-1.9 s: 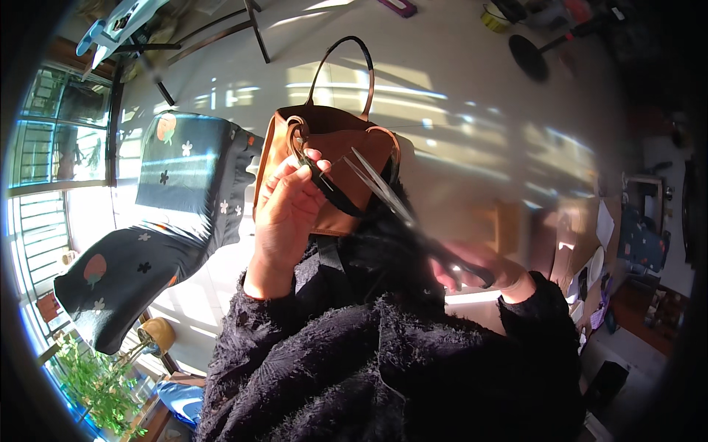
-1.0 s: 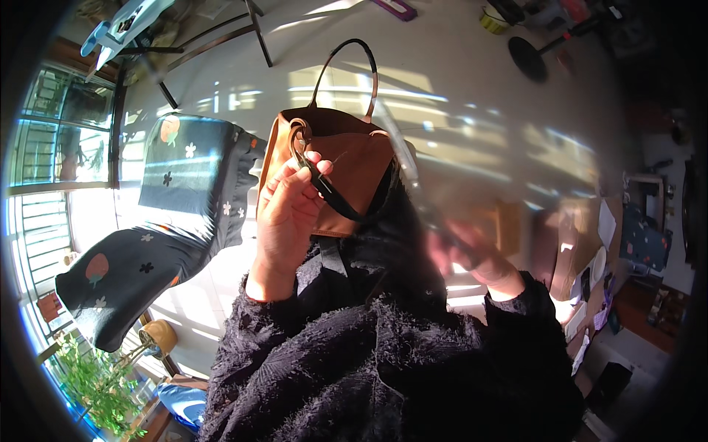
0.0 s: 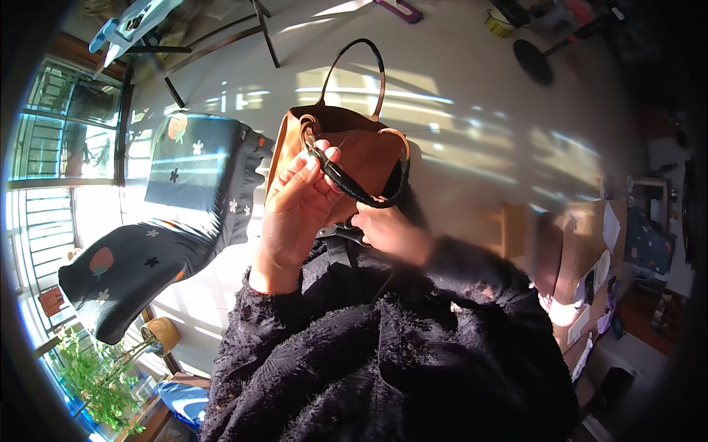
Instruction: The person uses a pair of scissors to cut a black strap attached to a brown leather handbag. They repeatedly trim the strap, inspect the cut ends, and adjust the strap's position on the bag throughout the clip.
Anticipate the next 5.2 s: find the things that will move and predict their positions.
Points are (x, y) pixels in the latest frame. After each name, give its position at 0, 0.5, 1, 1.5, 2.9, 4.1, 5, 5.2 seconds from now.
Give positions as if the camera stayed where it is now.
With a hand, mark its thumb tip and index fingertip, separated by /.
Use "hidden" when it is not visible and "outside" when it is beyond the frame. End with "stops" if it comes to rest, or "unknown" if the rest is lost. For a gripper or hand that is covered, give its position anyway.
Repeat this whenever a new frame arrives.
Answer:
brown leather handbag with black-wrapped handles: (343, 164) (328, 164) (316, 157) (303, 154) (294, 163) (288, 171) stops
metal scissors with black handles: (338, 230) (260, 245) stops
left hand: (306, 164)/(317, 144) (313, 169)/(325, 149) (328, 170)/(344, 156) (327, 284)/(348, 251) (308, 183)/(332, 166) (319, 151)/(333, 152) (308, 146)/(320, 154) (309, 142)/(321, 153)
right hand: (357, 228)/(360, 229) (400, 204)/(392, 198) (354, 159)/(352, 157) (321, 247)/(316, 272) (362, 198)/(365, 189) (370, 153)/(373, 156) (370, 156)/(374, 157) (367, 169)/(370, 168)

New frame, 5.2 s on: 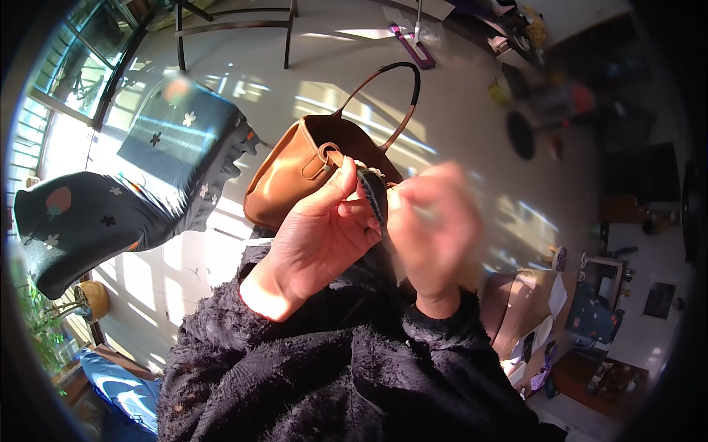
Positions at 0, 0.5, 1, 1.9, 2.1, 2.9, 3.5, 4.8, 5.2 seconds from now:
brown leather handbag with black-wrapped handles: (313, 171) (310, 169) (328, 166) (340, 160) (339, 161) (327, 161) (308, 163) (301, 165) (300, 165)
left hand: (344, 155)/(355, 169) (341, 155)/(360, 166) (332, 156)/(372, 152) (313, 149)/(355, 149) (317, 150)/(356, 150) (326, 152)/(364, 150) (331, 147)/(369, 147) (329, 145)/(358, 158) (326, 147)/(353, 159)
right hand: (393, 198)/(400, 197) (389, 189)/(399, 193) (374, 179)/(389, 185) (357, 176)/(377, 185) (364, 172)/(374, 175) (369, 169)/(379, 173) stops

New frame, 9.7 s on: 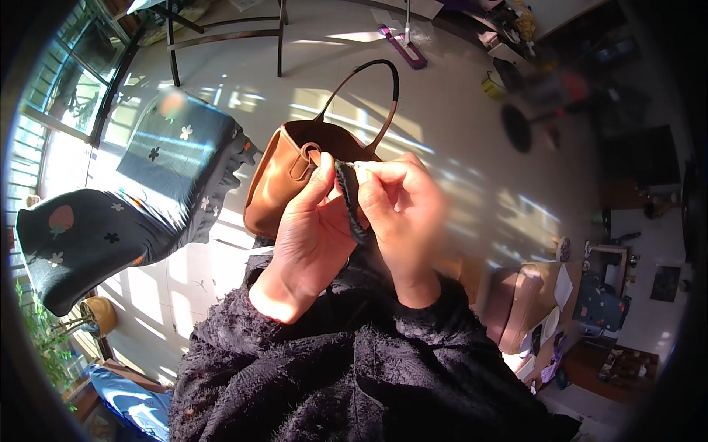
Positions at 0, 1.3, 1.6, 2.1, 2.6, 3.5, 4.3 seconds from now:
left hand: (318, 154)/(373, 161) (327, 158)/(331, 168) (333, 158)/(337, 169) (333, 161)/(337, 171) (333, 163)/(336, 167) (322, 156)/(339, 157) (320, 157)/(338, 159)
right hand: (358, 175)/(362, 173) (366, 175)/(369, 177) (370, 172)/(375, 178) (394, 153)/(380, 161) (384, 159)/(380, 163) (359, 174)/(362, 174) (357, 176)/(358, 171)

